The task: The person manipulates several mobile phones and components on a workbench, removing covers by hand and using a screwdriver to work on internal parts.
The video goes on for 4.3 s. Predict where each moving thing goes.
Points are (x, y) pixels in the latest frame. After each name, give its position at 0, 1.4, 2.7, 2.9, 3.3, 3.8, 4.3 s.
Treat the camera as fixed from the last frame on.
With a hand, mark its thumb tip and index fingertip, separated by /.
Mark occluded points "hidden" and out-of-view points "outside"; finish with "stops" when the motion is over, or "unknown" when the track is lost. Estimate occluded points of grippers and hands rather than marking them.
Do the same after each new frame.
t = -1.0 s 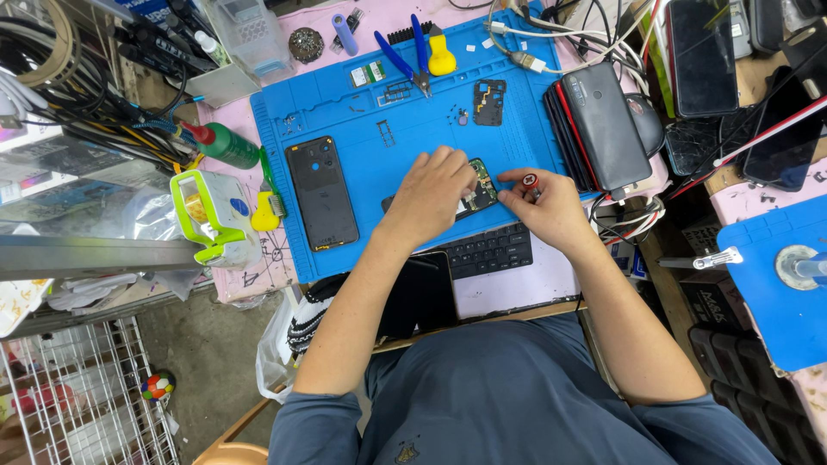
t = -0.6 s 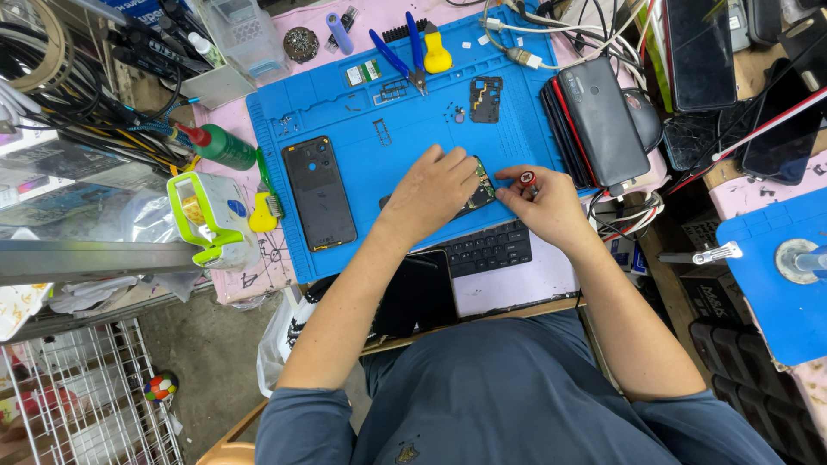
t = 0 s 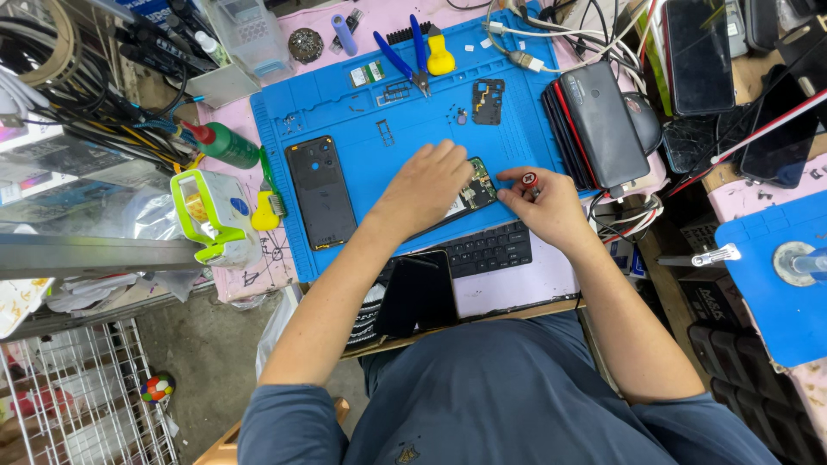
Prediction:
small red-capped screwdriver: (530, 186) (508, 173) (481, 183) stops
slim green plastic tool: (269, 172) (269, 172) (269, 172) (269, 172) (269, 172) (265, 170) (285, 142)
left hand: (458, 186)/(459, 181) (369, 235)/(371, 229) (265, 256)/(239, 222) (270, 224)/(231, 195) (277, 212)/(255, 203) (272, 207)/(252, 207) (278, 187)/(265, 182)
right hand: (501, 195)/(499, 178) (518, 183)/(511, 152) (434, 100)/(431, 51) (437, 89)/(426, 48) (431, 75)/(420, 54) stops

